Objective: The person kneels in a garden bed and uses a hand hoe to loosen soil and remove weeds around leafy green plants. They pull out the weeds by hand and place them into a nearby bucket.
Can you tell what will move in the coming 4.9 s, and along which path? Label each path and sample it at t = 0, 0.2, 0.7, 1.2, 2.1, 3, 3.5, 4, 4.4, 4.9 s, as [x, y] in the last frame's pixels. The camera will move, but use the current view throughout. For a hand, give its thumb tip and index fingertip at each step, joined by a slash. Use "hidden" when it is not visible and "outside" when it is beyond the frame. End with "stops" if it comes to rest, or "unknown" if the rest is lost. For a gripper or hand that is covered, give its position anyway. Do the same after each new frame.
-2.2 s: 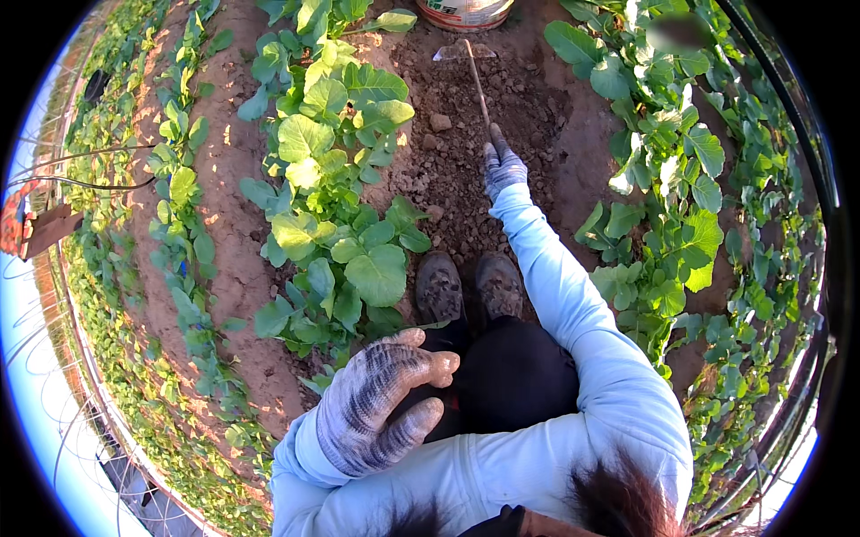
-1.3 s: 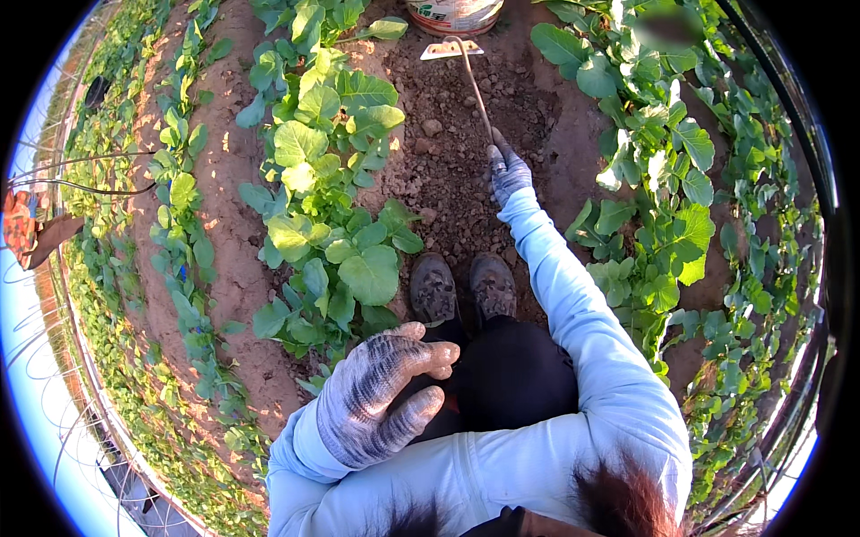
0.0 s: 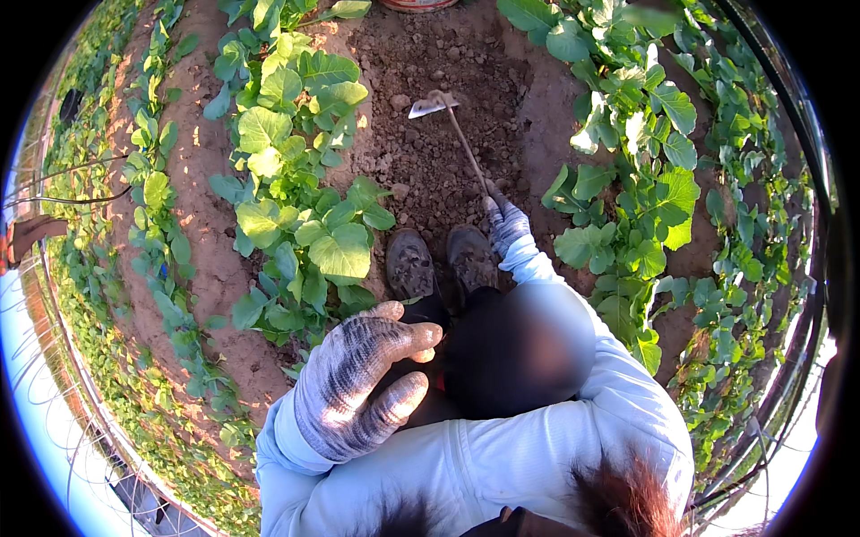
metal hand hoe: [465, 145] [512, 162] [500, 202] [479, 94] [497, 96] [502, 131] [498, 134] stops
left hand: [423, 380]/[428, 338] [417, 376]/[416, 334] [422, 381]/[426, 343] [409, 374]/[416, 329] [402, 340]/[409, 302] [429, 359]/[437, 321] stops
right hand: [486, 202]/[487, 185] [517, 232]/[514, 222] [511, 255]/[516, 249] [489, 140]/[492, 125] [492, 146]/[491, 149] [501, 181]/[505, 172] [501, 181]/[502, 174] stops

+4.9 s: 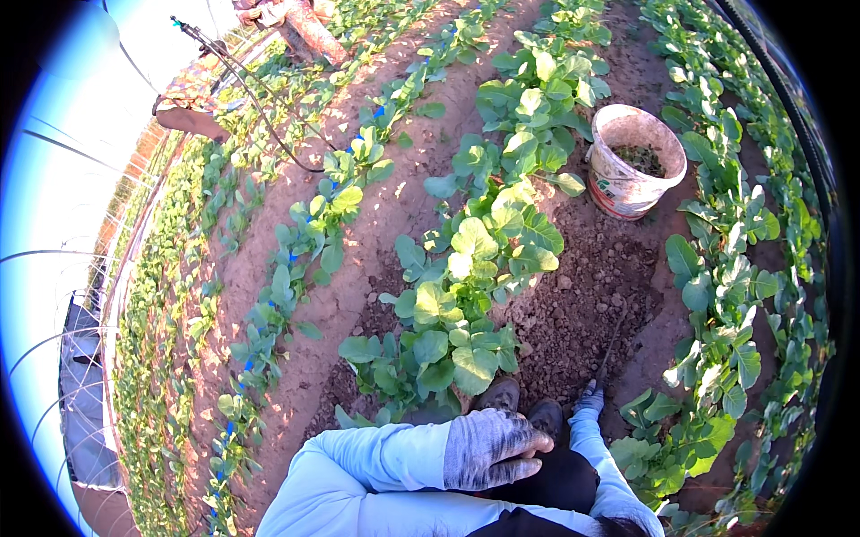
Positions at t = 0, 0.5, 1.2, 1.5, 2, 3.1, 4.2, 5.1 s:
metal hand hoe: [611, 342] [618, 310] [585, 256] [569, 329] [611, 248] [605, 282] [636, 294] [618, 297]
left hand: [530, 463]/[548, 444] [528, 474]/[554, 449] [515, 461]/[542, 431] [518, 474]/[548, 445] [520, 469]/[549, 438] [531, 477]/[560, 446] [535, 488]/[562, 457] [541, 421]/[546, 393]
right hand: [593, 379]/[595, 376] [598, 348]/[608, 340] [578, 300]/[584, 298] [567, 375]/[573, 361] [598, 289]/[605, 281] [586, 353]/[596, 336] [621, 348]/[628, 337] [639, 361]/[632, 339]

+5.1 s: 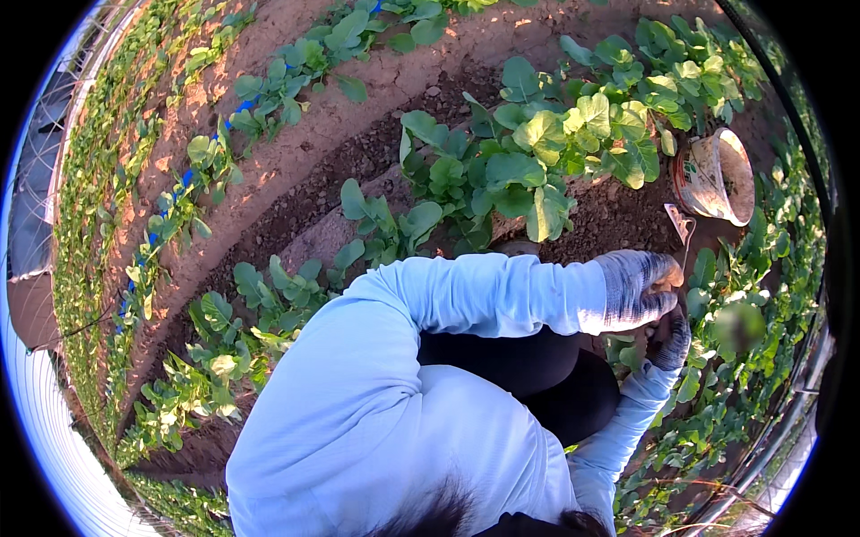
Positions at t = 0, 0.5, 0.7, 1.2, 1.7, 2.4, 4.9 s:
metal hand hoe: [685, 255] [652, 227] [664, 231] [604, 81] [441, 58] [491, 65] [481, 83]
left hand: [658, 307]/[665, 287] [272, 299]/[279, 290] [267, 303]/[273, 295] [577, 216]/[574, 197] [435, 129]/[437, 126] [475, 77]/[463, 72] [461, 103]/[450, 94]
right hand: [673, 311]/[670, 292] [657, 295]/[659, 272] [664, 299]/[666, 278] [638, 211]/[651, 174] [660, 239]/[664, 217] [654, 272]/[649, 270] [636, 285]/[630, 283]

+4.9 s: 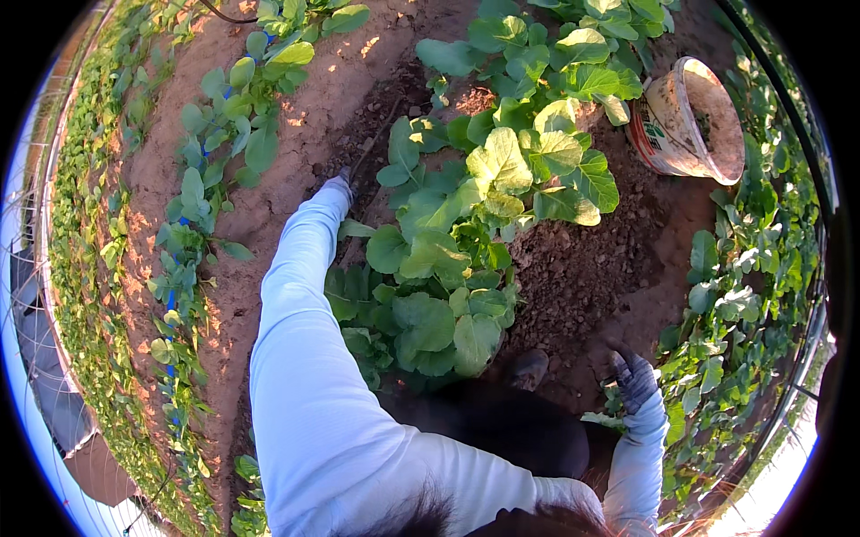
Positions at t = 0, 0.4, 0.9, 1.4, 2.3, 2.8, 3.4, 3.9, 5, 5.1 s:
metal hand hoe: [374, 140] [299, 289] [295, 300] [358, 126] [611, 323] [616, 308] [612, 301] [621, 306] [627, 325] [632, 327]
small green weed: [438, 91] [438, 91] [438, 91] [438, 91] [438, 91] [456, 98] [440, 83] [428, 71] hidden hidden
left hand: [363, 177]/[349, 169] [286, 314]/[286, 305] [284, 341]/[279, 332] [357, 222]/[346, 205] [468, 174]/[468, 161] [454, 97]/[436, 94] [450, 89]/[437, 87] [431, 74]/[421, 76] [659, 210]/[668, 193] [609, 275]/[619, 255]
right hand: [613, 358]/[610, 345] [615, 363]/[609, 351] [613, 364]/[609, 351] [624, 377]/[620, 356] [624, 346]/[606, 353] [627, 335]/[608, 343] [624, 332]/[605, 340] [629, 340]/[609, 344] [607, 337]/[592, 351] [612, 343]/[591, 356]

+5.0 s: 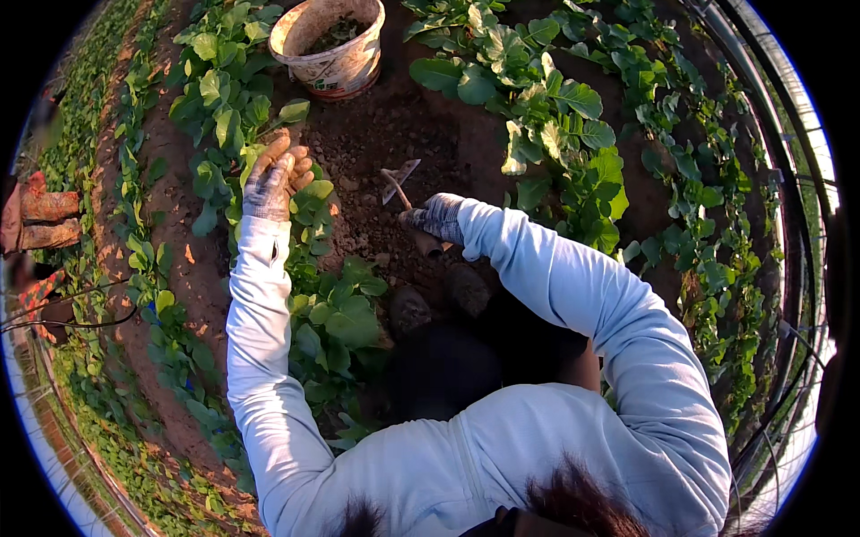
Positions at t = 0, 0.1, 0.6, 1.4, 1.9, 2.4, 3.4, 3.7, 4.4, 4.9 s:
metal hand hoe: [402, 196] [404, 201] [371, 229] [471, 261] [439, 321] [387, 531] [201, 58] [168, 20] [211, 115] [234, 205]
left hand: [276, 162]/[279, 142] [307, 218]/[311, 197] [307, 243]/[340, 224] [328, 286]/[335, 237] [430, 264]/[396, 228] [447, 260]/[450, 226] [335, 147]/[335, 131] [317, 111]/[322, 106] [337, 133]/[337, 121] [359, 112]/[363, 118]
right hand: [396, 221]/[415, 237] [386, 224]/[402, 244] [340, 303]/[355, 296] [419, 306]/[413, 257] [457, 242]/[449, 216] [502, 318]/[482, 268] [337, 153]/[340, 136] [306, 103]/[309, 92] [328, 144]/[322, 118] [369, 158]/[343, 102]

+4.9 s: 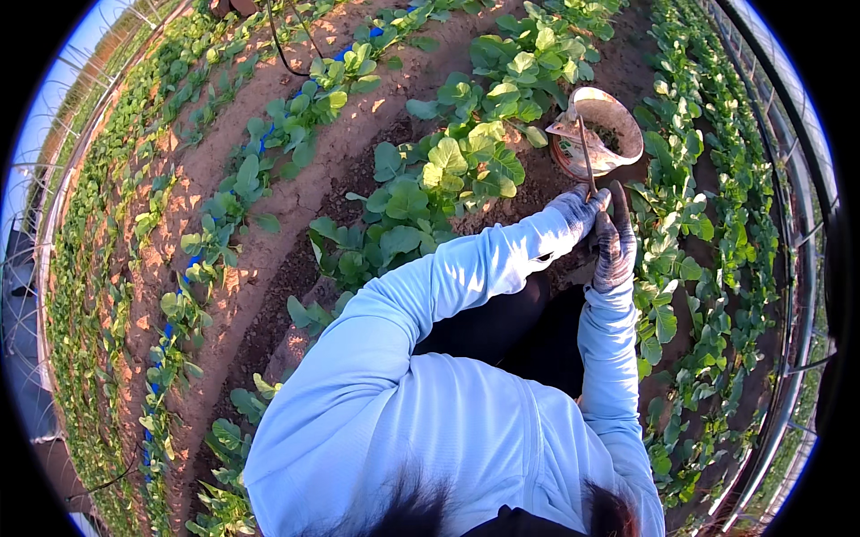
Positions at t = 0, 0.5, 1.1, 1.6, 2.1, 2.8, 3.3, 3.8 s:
metal hand hoe: [587, 161] [577, 150] [587, 72] [599, 45] [592, 64] [593, 164] [612, 169] [592, 170]
white plastic bucket: [594, 133] [594, 133] [602, 133] [612, 128] [617, 115] [613, 123] stops
left hand: [608, 195]/[597, 198] [611, 202]/[610, 201] [573, 174]/[575, 169] [567, 146]/[565, 146] [564, 142]/[561, 140] [564, 219]/[563, 206] [564, 223]/[565, 221] [567, 222]/[569, 220]
right hand: [606, 215]/[615, 186] [621, 210]/[617, 200] [606, 151]/[598, 160] [617, 151]/[613, 150] [628, 126]/[622, 131] [563, 209]/[560, 212] [582, 201]/[576, 206] [617, 230]/[619, 228]

